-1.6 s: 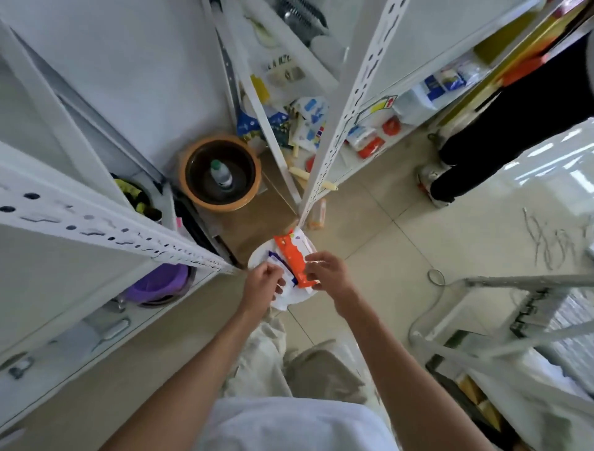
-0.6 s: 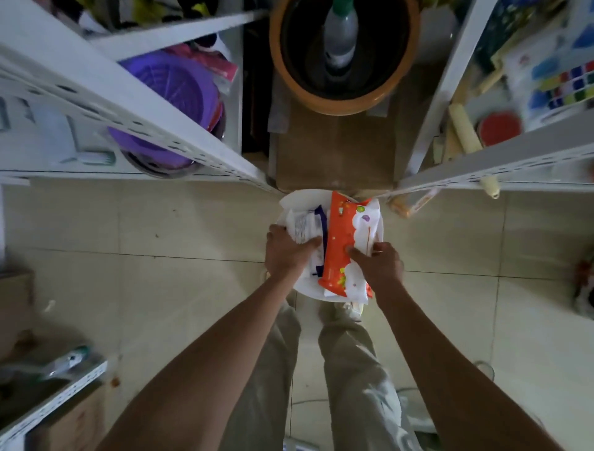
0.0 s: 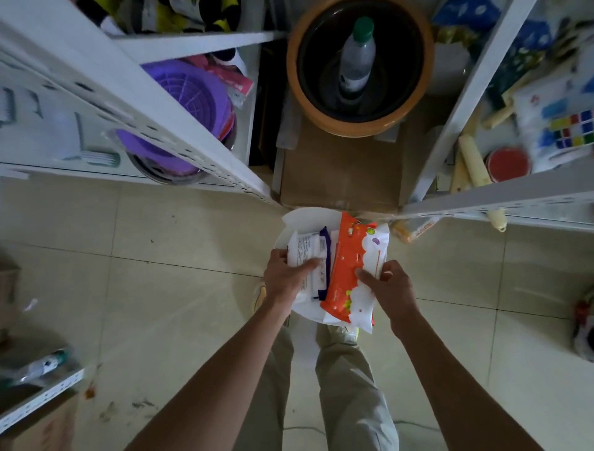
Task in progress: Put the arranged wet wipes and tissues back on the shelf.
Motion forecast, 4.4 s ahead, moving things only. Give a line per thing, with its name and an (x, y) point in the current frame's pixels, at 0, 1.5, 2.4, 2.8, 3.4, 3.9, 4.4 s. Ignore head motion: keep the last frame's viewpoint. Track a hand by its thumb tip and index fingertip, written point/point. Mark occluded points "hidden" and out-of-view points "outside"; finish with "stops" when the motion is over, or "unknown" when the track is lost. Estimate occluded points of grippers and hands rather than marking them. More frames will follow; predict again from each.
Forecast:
orange and white wet wipes pack: (356, 270) outside outside outside outside stops
white and navy wipes pack: (309, 262) outside hidden outside stops
left hand: (320, 260)/(297, 255) outside unknown

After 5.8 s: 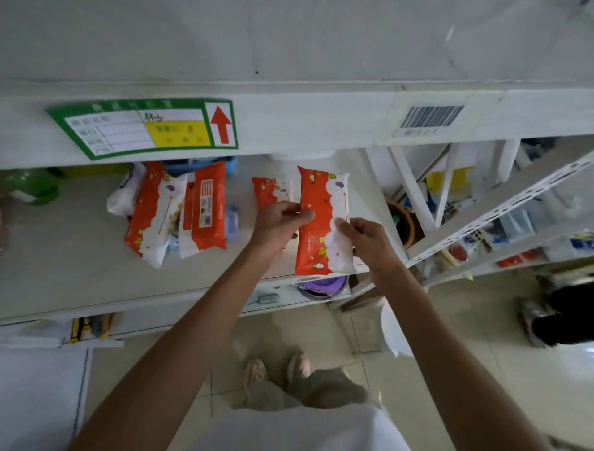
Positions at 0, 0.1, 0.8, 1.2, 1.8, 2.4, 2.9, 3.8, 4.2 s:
orange wet wipes pack with barcode label: (203, 209) (203, 209) (203, 209) (203, 209) (203, 209) (203, 209) (203, 209) (195, 217) (191, 218)
orange and white wet wipes pack: (324, 221) (336, 224) (363, 229) (356, 214) (349, 232) stops
orange and white wet wipes pack: (273, 197) (273, 197) (273, 197) (273, 197) (293, 216) (368, 199) (375, 199) (331, 209) (331, 209)
left hand: (315, 214)/(308, 211) (324, 216)/(320, 214) (369, 226)/(358, 222) (358, 208)/(348, 206) (310, 219)/(272, 216) (363, 208)/(351, 206) (322, 221)/(319, 218) (151, 222)/(136, 220) (163, 223)/(153, 215)
right hand: (336, 220)/(336, 235) (350, 224)/(350, 238) (396, 224)/(388, 230) (393, 210)/(383, 211) (388, 225)/(387, 215) (370, 206)/(373, 205) (353, 204)/(366, 179) (186, 208)/(215, 205) (189, 213)/(212, 204)

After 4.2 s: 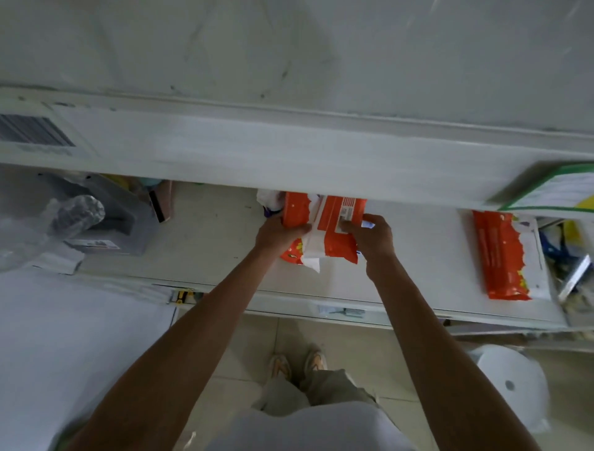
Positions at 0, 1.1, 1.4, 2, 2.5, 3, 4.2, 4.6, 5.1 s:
orange and white wet wipes pack: (299, 223) (490, 232) (523, 241) (545, 236) (539, 240) (543, 239) (540, 245) stops
orange wet wipes pack with barcode label: (336, 227) (532, 254) (533, 263) (512, 275) stops
white and navy wipes pack: (269, 199) (269, 199) (269, 199) (269, 199) (269, 199) (269, 199) (282, 190) (287, 183) (318, 206)
navy and white wipes pack with flip lid: hidden (380, 222) (380, 222) (380, 222) (380, 222) (380, 222) (329, 216) (329, 215) (354, 246)
left hand: (313, 228)/(299, 216) (505, 232)/(470, 228) (544, 242)/(505, 236) (548, 215)/(525, 223) (539, 227)/(503, 230) (551, 227)/(529, 232) (276, 194)/(252, 175) (289, 201)/(270, 192) (318, 224)/(315, 216)
right hand: (341, 224)/(358, 216) (556, 254)/(549, 248) (555, 254)/(550, 248) (570, 240)/(575, 237) (555, 248)/(573, 245) (568, 246)/(572, 234) (326, 215)/(352, 211) (326, 217)/(349, 211) (353, 246)/(363, 246)

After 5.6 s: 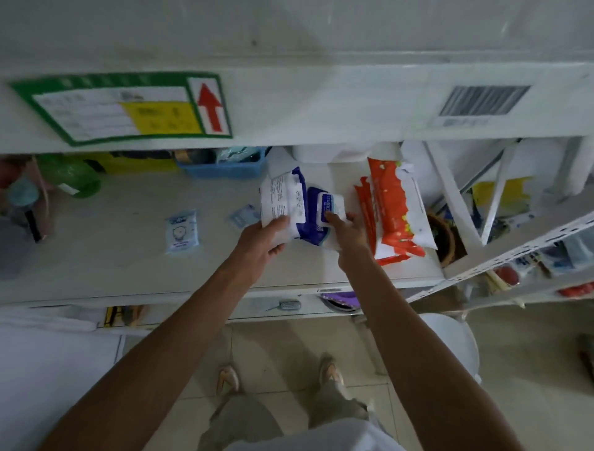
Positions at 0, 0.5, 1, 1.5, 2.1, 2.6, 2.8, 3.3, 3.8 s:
white and navy wipes pack: (284, 203) (313, 202) (324, 200) (319, 205) stops
navy and white wipes pack with flip lid: (321, 217) (323, 232) (318, 234) stops
small light blue tissue packet: (182, 232) (182, 232) (182, 232) (182, 232) (182, 232) (187, 229) (187, 230) (210, 204) (240, 217)
small light blue tissue packet: (245, 218) (245, 218) (245, 218) (245, 218) (245, 218) (243, 216) (243, 224) (234, 222) (238, 229)
left hand: (288, 220)/(284, 220) (318, 210)/(310, 212) (326, 208)/(312, 220) (324, 216)/(309, 221) (318, 212)/(304, 206) (178, 231)/(169, 232) (163, 215)/(142, 230) (195, 198)/(193, 205) (225, 213)/(224, 214)
right hand: (323, 213)/(338, 214) (349, 210)/(338, 213) (338, 195)/(333, 201) (337, 197)/(333, 195) (333, 207)/(342, 196) (242, 225)/(252, 205) (235, 224)/(257, 208) (236, 212)/(234, 216) (244, 218)/(240, 223)

